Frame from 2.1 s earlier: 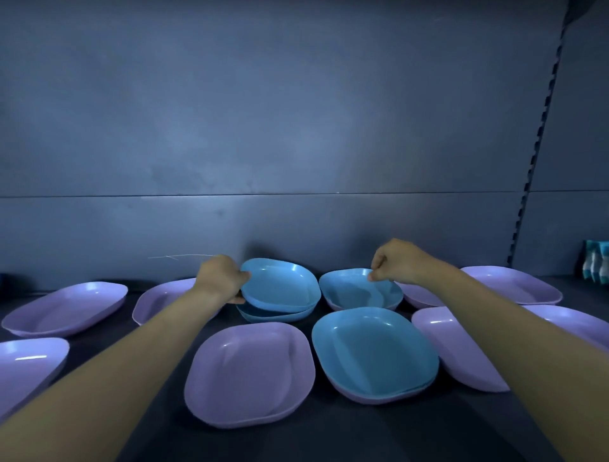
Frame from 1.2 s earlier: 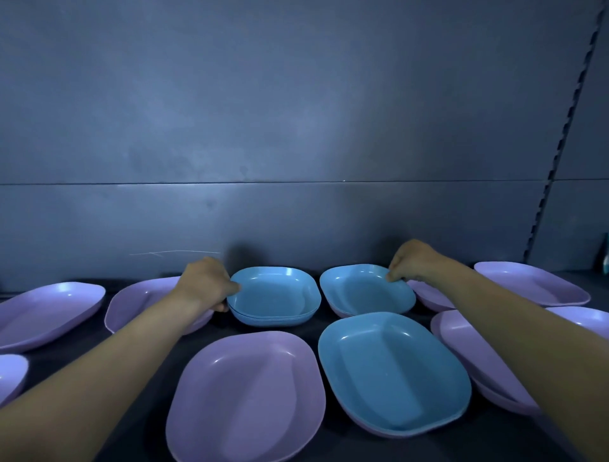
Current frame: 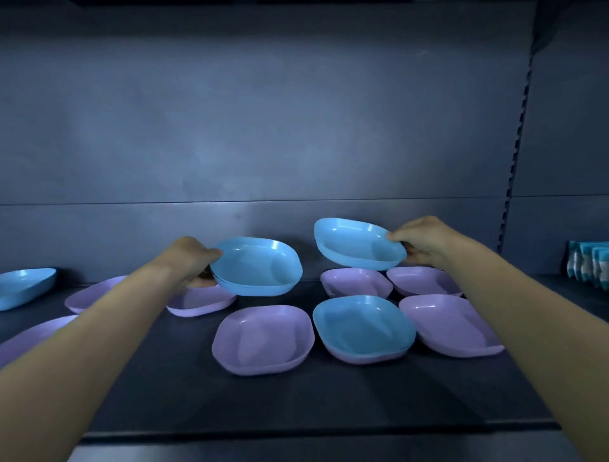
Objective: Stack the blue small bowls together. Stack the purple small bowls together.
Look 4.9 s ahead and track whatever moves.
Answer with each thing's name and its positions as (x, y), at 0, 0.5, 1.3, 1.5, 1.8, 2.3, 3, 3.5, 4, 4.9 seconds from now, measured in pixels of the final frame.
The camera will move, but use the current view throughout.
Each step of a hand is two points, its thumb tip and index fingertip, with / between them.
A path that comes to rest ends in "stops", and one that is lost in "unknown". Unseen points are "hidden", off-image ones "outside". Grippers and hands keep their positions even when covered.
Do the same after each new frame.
small blue bowl: (256, 263) (110, 278) outside outside outside (24, 290) (24, 305) hidden hidden hidden
small blue bowl: (256, 290) (85, 322) outside outside outside outside hidden hidden hidden hidden
small blue bowl: (359, 244) (240, 261) (2, 263) (12, 254) (49, 249) (47, 261) (41, 282) (30, 287) (25, 282) (25, 282)
left hand: (219, 257)/(220, 266) (56, 273)/(59, 286) outside outside outside outside outside outside outside outside
right hand: (386, 241)/(389, 242) (274, 243)/(278, 248) (31, 246)/(29, 252) (37, 238)/(37, 241) (64, 233)/(69, 237) (61, 248)/(62, 250) (50, 270)/(68, 275) (35, 279)/(45, 276) (13, 276)/(48, 266) (56, 297)/(151, 256)

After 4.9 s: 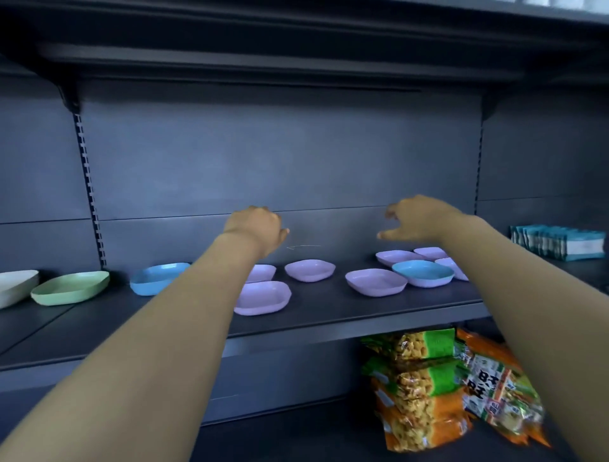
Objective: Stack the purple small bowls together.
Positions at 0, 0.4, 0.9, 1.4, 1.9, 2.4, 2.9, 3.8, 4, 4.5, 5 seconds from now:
small blue bowl: (422, 271) (422, 271) (422, 271) (421, 276) (427, 262) (424, 267) (440, 258) (440, 253) (434, 253) (428, 258) (395, 261)
small blue bowl: hidden hidden hidden hidden (467, 251) (467, 251) (467, 251) (479, 235) (483, 233) (505, 241) (492, 250)
left hand: (286, 223)/(269, 224) (352, 230)/(337, 232) (365, 238)/(354, 240) (362, 246)/(350, 250) (357, 251)/(347, 259) (362, 251)/(355, 262) (391, 256)/(385, 263) (397, 250)/(397, 255) (398, 245)/(398, 251) (397, 234)/(402, 245) (349, 249)/(352, 257)
right hand: (377, 232)/(388, 221) (422, 246)/(433, 238) (421, 259)/(429, 255) (426, 265)/(427, 265) (443, 244)/(446, 252) (436, 252)/(433, 257) (452, 248)/(453, 251) (450, 246)/(449, 247) (445, 245)/(441, 247) (431, 247)/(426, 255) (401, 251)/(402, 255)

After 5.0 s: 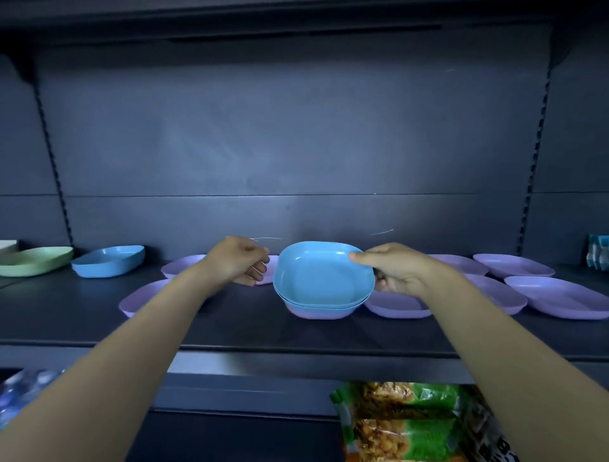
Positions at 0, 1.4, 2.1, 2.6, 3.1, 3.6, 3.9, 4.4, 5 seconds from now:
small blue bowl: (324, 274) (179, 279) (99, 247) (116, 254) (103, 256) stops
small blue bowl: (324, 301) outside outside outside hidden hidden hidden hidden hidden
small purple bowl: (145, 298) (139, 303) (21, 276) (30, 274) (52, 265) (142, 247) (190, 254) (196, 268) (183, 267)
left hand: (266, 251)/(270, 263) (102, 293)/(85, 296) outside outside (15, 249)/(23, 257) (116, 235)/(110, 241) (167, 246)/(161, 249) (173, 262)/(162, 264) (232, 240)/(221, 251)
right hand: (346, 260)/(349, 267) (205, 260)/(201, 261) (119, 239)/(129, 239) (140, 249)/(144, 252) (124, 248)/(129, 249) (190, 255)/(204, 255) (224, 261)/(234, 262) (236, 255)/(243, 252) (310, 262)/(318, 263)

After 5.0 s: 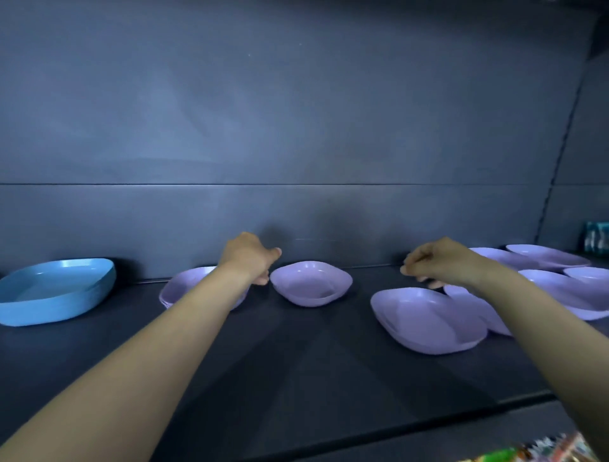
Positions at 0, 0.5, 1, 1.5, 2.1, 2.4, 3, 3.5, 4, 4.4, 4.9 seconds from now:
small purple bowl: (311, 283) (318, 281) (322, 275) (276, 257) (189, 246) (202, 267) (206, 289) (202, 311) hidden hidden hidden
small purple bowl: (428, 320) (413, 321) (413, 313) (375, 282) (282, 267) (297, 275) (274, 269) (211, 286) (210, 290) (199, 286) (199, 286)
left hand: (278, 248)/(268, 265) (293, 285)/(292, 292) (294, 278)/(294, 284) (239, 253)/(242, 263) (150, 245)/(149, 254) (163, 264)/(164, 271) (174, 291)/(175, 292) (164, 269)/(169, 285) (161, 276)/(156, 288) (195, 246)/(180, 243) (466, 258)/(392, 245)
right hand: (401, 272)/(404, 273) (436, 288)/(439, 287) (429, 282)/(430, 287) (396, 249)/(401, 258) (293, 237)/(293, 244) (299, 243)/(305, 252) (279, 239)/(281, 246) (231, 262)/(239, 264) (235, 278)/(243, 279) (287, 272)/(303, 247) outside

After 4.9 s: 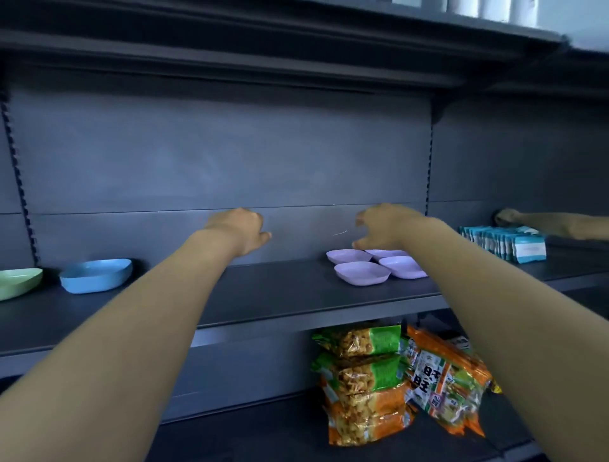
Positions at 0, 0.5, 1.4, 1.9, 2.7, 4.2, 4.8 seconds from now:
small purple bowl: (362, 272) (362, 272) (360, 278) (354, 280) (350, 247) (353, 257) (353, 257)
small purple bowl: (404, 267) (404, 267) (407, 269) (404, 274) (399, 248) (386, 254) (386, 254)
left hand: (269, 228)/(255, 227) (331, 245)/(317, 246) (343, 264)/(337, 271) (338, 272)/(337, 270) (335, 239)/(335, 240) (378, 233)/(367, 239) (427, 249)/(424, 255)
right hand: (354, 241)/(361, 231) (407, 256)/(418, 252) (411, 259)/(423, 260) (416, 264)/(423, 260) (412, 240)/(414, 240) (432, 250)/(431, 246) (468, 265)/(469, 267)

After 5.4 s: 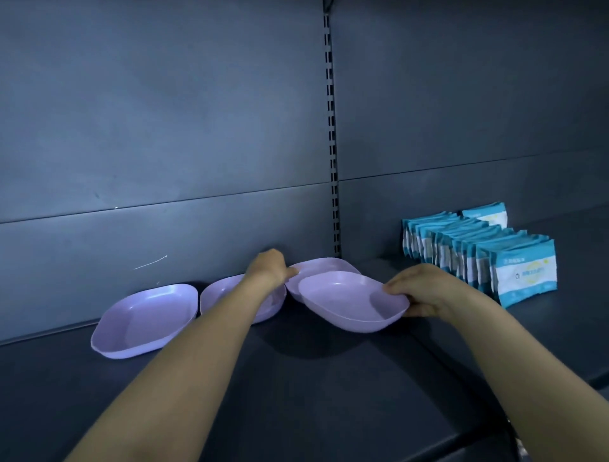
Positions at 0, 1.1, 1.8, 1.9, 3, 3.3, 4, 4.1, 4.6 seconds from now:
small purple bowl: (238, 297) (238, 297) (238, 297) (238, 297) (238, 297) (238, 297) (258, 297) (258, 297) (239, 301)
small purple bowl: (353, 300) (223, 326) (99, 311) (98, 314) (118, 343) (118, 343) (124, 341) (124, 342) (103, 355)
small purple bowl: (321, 272) (139, 339) outside outside (112, 306) (145, 311) (155, 313) (154, 314) (137, 317)
small purple bowl: (145, 345) (145, 345) (145, 345) (145, 345) (145, 345) (145, 345) (144, 348) (144, 348) (125, 358)
small purple bowl: (217, 320) (217, 320) (217, 320) (217, 320) (217, 320) (217, 320) (240, 322) (240, 323) (217, 339)
left hand: (296, 270)/(280, 277) (96, 301)/(52, 324) outside outside (74, 287)/(48, 302) (106, 295)/(82, 312) (125, 315)/(112, 328) (125, 319)/(112, 327) (104, 313)/(115, 318)
right hand: (385, 293)/(385, 294) (302, 296)/(304, 301) (183, 294)/(181, 303) (180, 289)/(174, 293) (215, 279)/(227, 283) (234, 283)/(243, 283) (272, 279)/(284, 290) (276, 288)/(285, 291) (251, 295)/(256, 294)

